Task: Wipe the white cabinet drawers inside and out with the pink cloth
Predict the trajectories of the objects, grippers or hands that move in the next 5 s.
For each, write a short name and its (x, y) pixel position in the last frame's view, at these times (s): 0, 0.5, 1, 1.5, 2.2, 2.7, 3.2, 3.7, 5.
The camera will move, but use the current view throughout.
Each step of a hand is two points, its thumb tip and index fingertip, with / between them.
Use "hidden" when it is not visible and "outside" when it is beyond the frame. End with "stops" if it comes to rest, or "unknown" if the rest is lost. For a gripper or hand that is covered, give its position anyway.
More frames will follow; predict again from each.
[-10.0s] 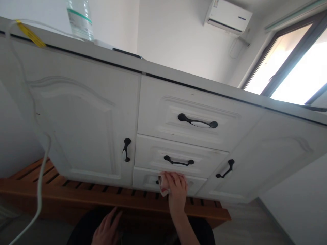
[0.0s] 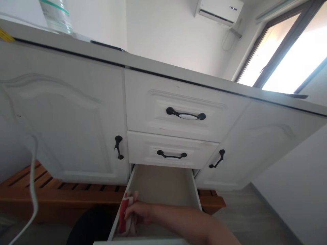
pink cloth: (128, 214) (97, 232) outside outside (224, 232) (202, 231) (196, 173) (149, 168) (189, 177)
white drawer with black handle: (158, 204) (159, 207) (160, 211) (160, 214) (161, 208) (163, 183) (163, 177) stops
right hand: (122, 219)/(123, 217) outside outside/(113, 235) outside/(180, 238) outside/(234, 240) outside/(210, 229) (203, 179)/(204, 173) (151, 173)/(148, 165) (192, 185)/(185, 182)

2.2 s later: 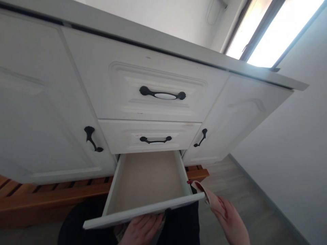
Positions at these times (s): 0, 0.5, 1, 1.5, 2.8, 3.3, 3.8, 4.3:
pink cloth: (205, 195) (187, 198) (181, 153) (133, 156) (176, 158) (124, 155) (115, 170) (104, 170)
white drawer with black handle: (148, 189) (150, 167) (149, 161) stops
left hand: (154, 228)/(161, 219) (149, 179)/(158, 171) (132, 184)/(139, 173) (79, 217)/(75, 212) (81, 215)/(76, 211) (80, 216)/(76, 210) (78, 217)/(74, 212) (81, 215)/(75, 211)
right hand: (212, 207)/(213, 199) (197, 212)/(194, 195) (188, 158)/(189, 152) (137, 160)/(132, 153) (180, 164)/(173, 163) (134, 164)/(123, 160) (116, 174)/(106, 175) (112, 176)/(107, 176)

